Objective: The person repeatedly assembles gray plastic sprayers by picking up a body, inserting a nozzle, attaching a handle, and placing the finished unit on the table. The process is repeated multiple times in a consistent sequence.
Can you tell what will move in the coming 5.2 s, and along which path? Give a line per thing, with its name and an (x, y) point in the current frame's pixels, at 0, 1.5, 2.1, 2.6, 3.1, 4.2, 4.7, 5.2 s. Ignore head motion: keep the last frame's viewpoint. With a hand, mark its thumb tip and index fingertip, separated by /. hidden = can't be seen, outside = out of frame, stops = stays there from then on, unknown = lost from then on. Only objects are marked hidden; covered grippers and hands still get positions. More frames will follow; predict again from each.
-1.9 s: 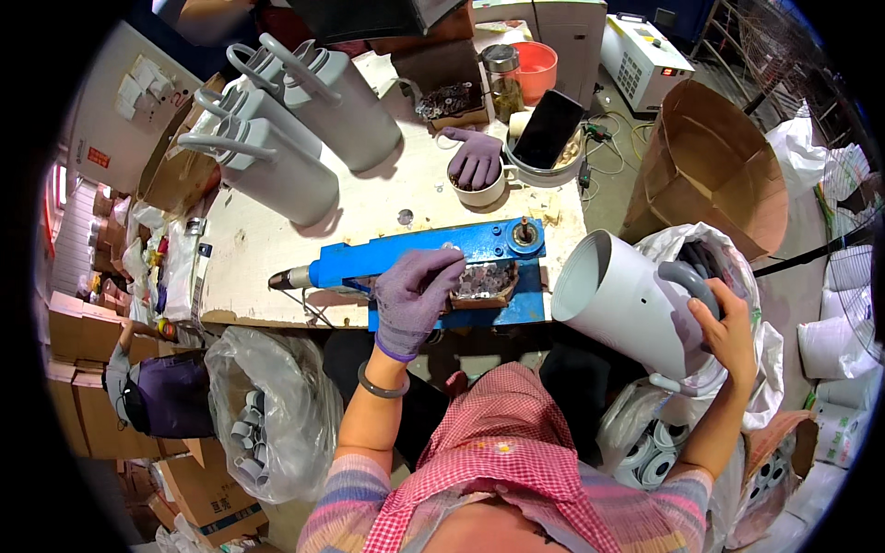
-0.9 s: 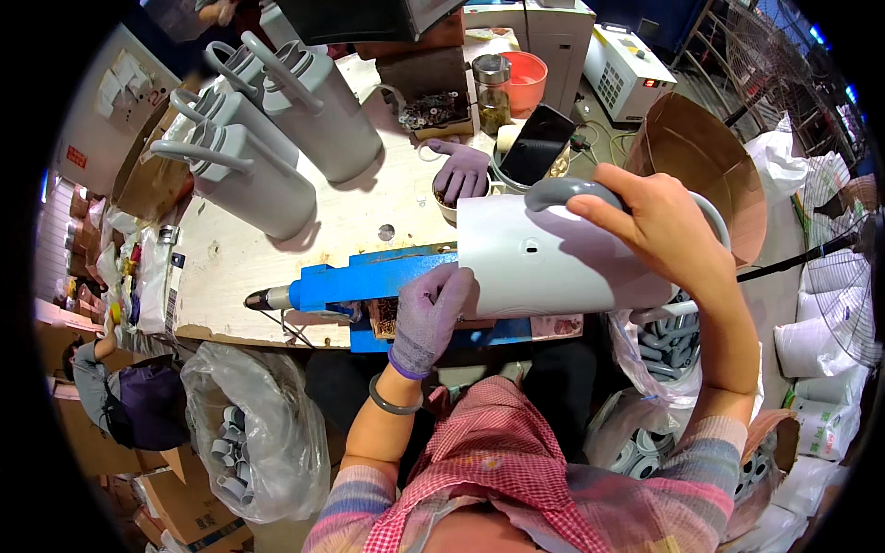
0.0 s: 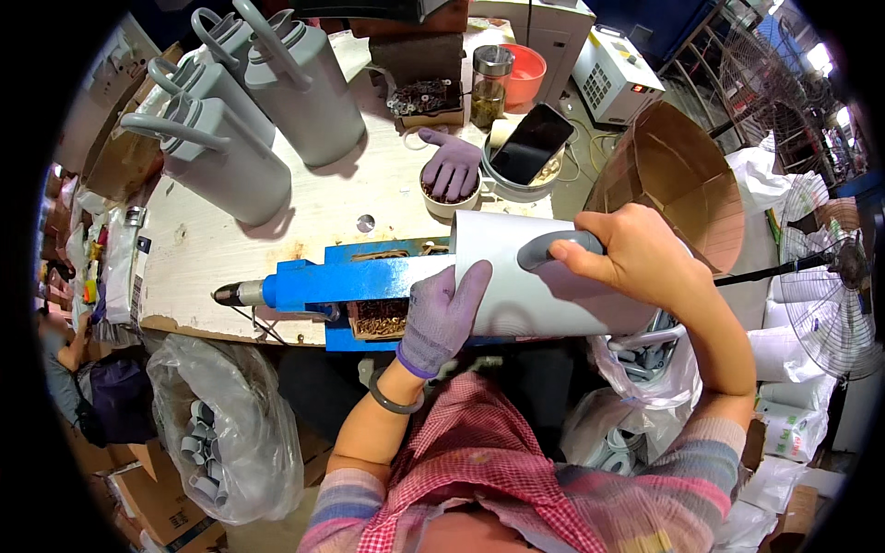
gray plastic jug body: (546, 276) (544, 264) (642, 497) (427, 395) (447, 401) (310, 422) (282, 440) (228, 459)
round gray base cap: hidden hidden hidden (569, 440) (614, 423) (473, 323) (407, 321) (298, 324)
left hand: (484, 267)/(481, 280) (492, 262)/(489, 274) (545, 439)/(559, 425) (333, 416)/(313, 385) (347, 396)/(342, 370) (194, 485)/(180, 457) (201, 509)/(175, 489) (187, 546)/(158, 519)
right hand: (557, 252)/(599, 253) (548, 245)/(593, 240) (742, 432)/(712, 426) (567, 430)/(574, 444) (626, 478)/(631, 449) (476, 447)/(441, 390) (394, 326)/(329, 280) (308, 340)/(292, 350)

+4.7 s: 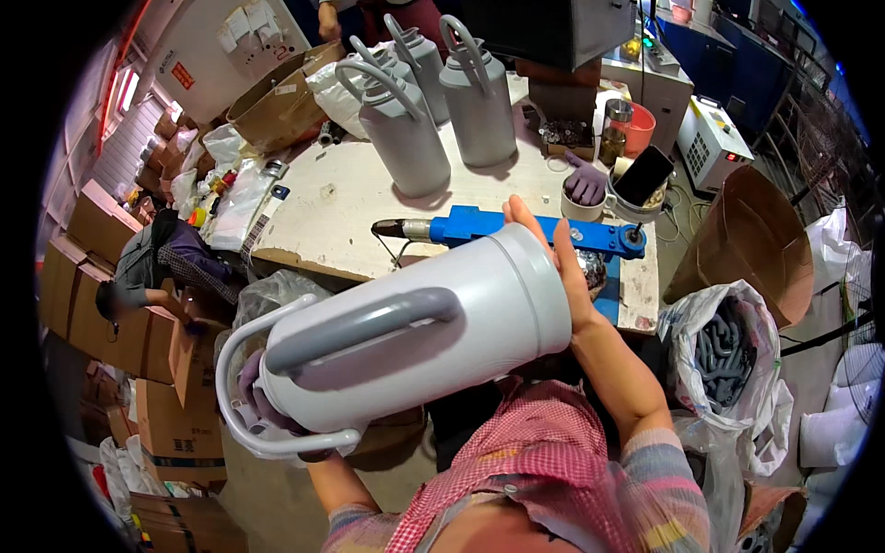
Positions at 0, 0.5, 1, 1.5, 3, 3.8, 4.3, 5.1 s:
gray plastic jug body: (408, 335) (333, 354) (256, 247) (287, 207) (281, 198) stops
gray plastic jug body: (405, 138) (405, 138) (405, 138) (403, 137) (710, 376) (688, 374) (683, 367) (700, 371)
round gray base cap: (536, 288) (445, 273) (325, 284) (320, 240) (317, 226) stops
left hand: (273, 374)/(253, 349) (233, 389)/(218, 355) (173, 185)/(167, 176) (249, 155)/(234, 153) (522, 275)/(512, 262) (509, 274)/(503, 266) (625, 232)/(623, 222) (573, 256)/(573, 221)
right hand: (567, 218)/(513, 205) (458, 271)/(431, 286) (349, 133)/(351, 122) (359, 63)/(372, 71) (785, 428)/(779, 405) (779, 410)/(773, 391) (777, 404)/(769, 384) (785, 404)/(779, 384)

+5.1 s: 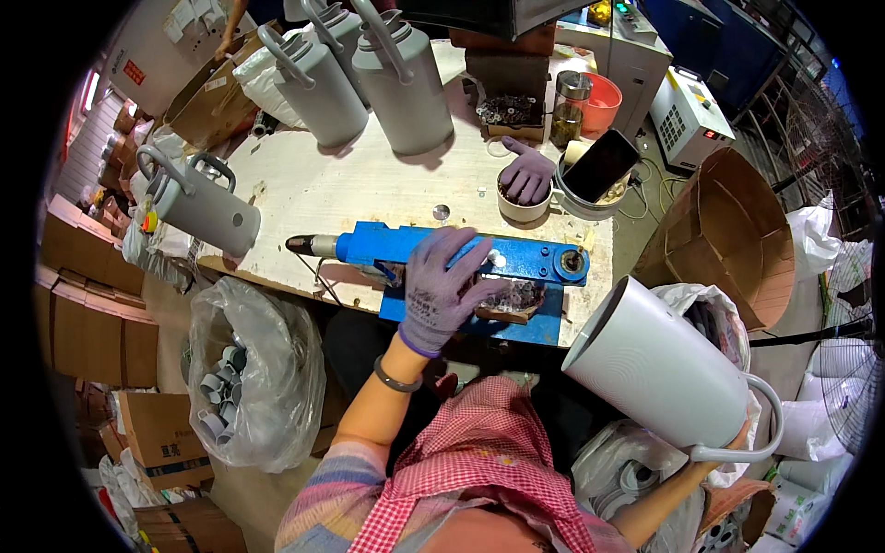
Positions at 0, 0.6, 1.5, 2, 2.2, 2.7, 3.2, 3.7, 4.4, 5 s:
gray plastic jug body: (660, 369) (653, 359) (652, 298) (505, 261) (503, 258) (497, 258) (465, 272) (451, 261) (466, 246) (493, 257)
dark gray plastic handle: hidden hidden hidden hidden hidden hidden hidden hidden (725, 386) (747, 198)
left hand: (493, 280)/(490, 241) (562, 264)/(568, 245) (540, 247)/(548, 230) (391, 279)/(395, 278) (392, 281)/(396, 278) (398, 291)/(394, 285) (366, 293)/(348, 272) (357, 282)/(341, 262) (362, 265)/(359, 251) (403, 259)/(400, 238)
right hand: (747, 426)/(744, 402) (748, 420)/(744, 389) (772, 327)/(759, 303) (639, 280)/(629, 250) (637, 282)/(629, 252) (633, 278)/(624, 249) (685, 326)/(687, 318) (686, 344)/(691, 336) (703, 414)/(715, 406) (757, 243)/(727, 239)

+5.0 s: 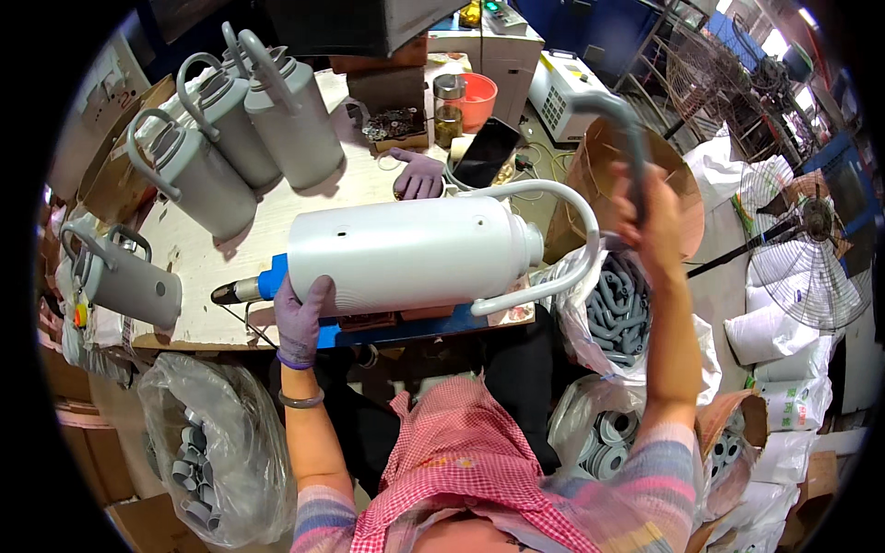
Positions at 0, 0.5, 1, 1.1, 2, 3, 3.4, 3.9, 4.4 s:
gray plastic jug body: (408, 256) (407, 253) (391, 245) (389, 244) (380, 245) (384, 243) (479, 254) (546, 287) (563, 277)
dark gray plastic handle: (629, 138) (413, 163) (406, 164) (403, 165) (413, 168) (406, 175) (494, 160) (610, 217) (621, 229)
left hand: (325, 277)/(319, 260) (338, 279)/(330, 260) (341, 285)/(333, 266) (342, 286)/(335, 268) (348, 294)/(338, 274) (344, 282)/(331, 261) (346, 308)/(337, 290) (368, 295)/(365, 290) (438, 262)/(437, 241)
right hand: (649, 173)/(620, 179) (423, 167)/(442, 188) (420, 171)/(438, 189) (416, 174)/(437, 188) (429, 171)/(440, 188) (424, 188)/(436, 190) (494, 180)/(504, 164) (609, 232)/(612, 222) (624, 250)/(627, 235)

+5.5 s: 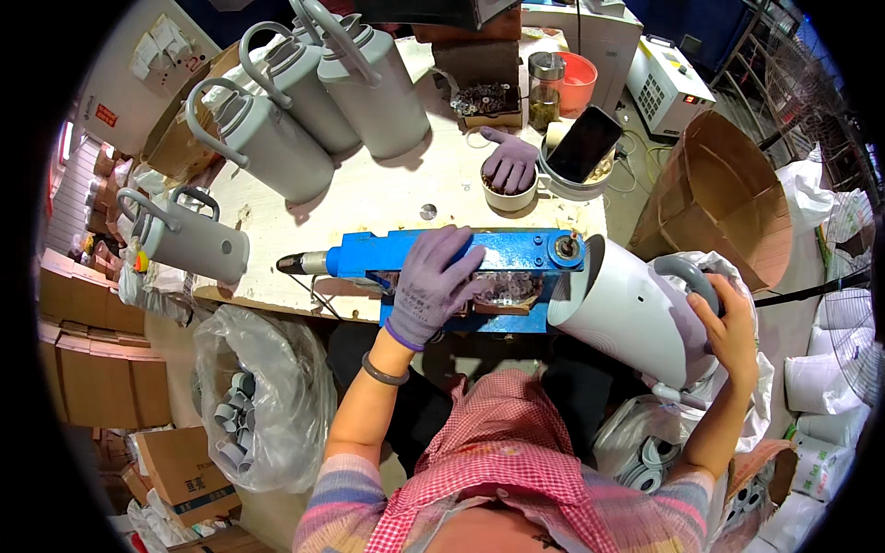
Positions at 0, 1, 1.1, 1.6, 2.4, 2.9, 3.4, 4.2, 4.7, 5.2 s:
gray plastic jug body: (633, 312) (639, 299) (635, 287) (595, 256) (599, 258) (594, 266) (588, 261) (678, 345) (541, 411) (478, 345)
dark gray plastic handle: (696, 282) (699, 260) (697, 236) (621, 189) (612, 201) (612, 224) (611, 230) (770, 335) (605, 335) (531, 258)
left hand: (479, 281)/(482, 246) (568, 251)/(566, 226) (562, 254)/(557, 218) (526, 246)/(532, 248) (541, 246)/(544, 259) (545, 244)/(547, 260) (543, 250)/(553, 257) (525, 386)/(539, 345) (496, 379)/(501, 346) (448, 344)/(446, 314)
right hand: (694, 297)/(702, 284) (704, 275)/(708, 272) (703, 250)/(709, 252) (623, 203)/(644, 193) (612, 196)/(638, 215) (603, 227)/(641, 233) (602, 232)/(645, 236) (772, 327)/(747, 344) (677, 432)/(679, 423) (672, 501)/(681, 508)

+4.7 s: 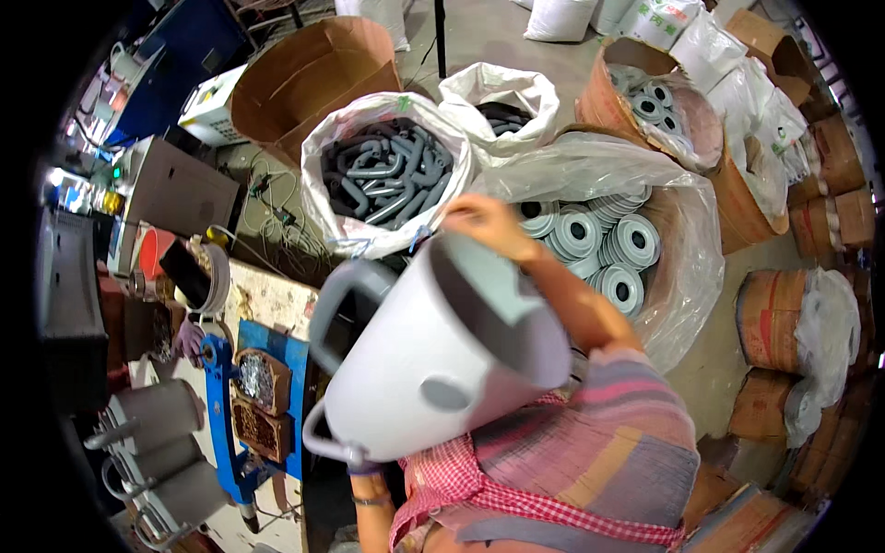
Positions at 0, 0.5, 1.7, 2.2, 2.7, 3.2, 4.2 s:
gray plastic jug body: (436, 353) (362, 393) (391, 450) (361, 500) (344, 502) outside outside
dark gray plastic handle: (332, 297) (257, 350) (274, 475) outside outside outside outside
round gray base cap: hidden (638, 241) (363, 410) (312, 418) (271, 468) (264, 519) outside
left hand: (341, 415)/(321, 398) (308, 441)/(295, 429) (354, 529)/(347, 513) outside outside outside outside
right hand: (462, 225)/(458, 218) (619, 202)/(633, 190) (434, 458)/(378, 441) (270, 455)/(231, 446) (306, 487)/(276, 468) (303, 523)/(273, 512) (213, 529)/(196, 523)

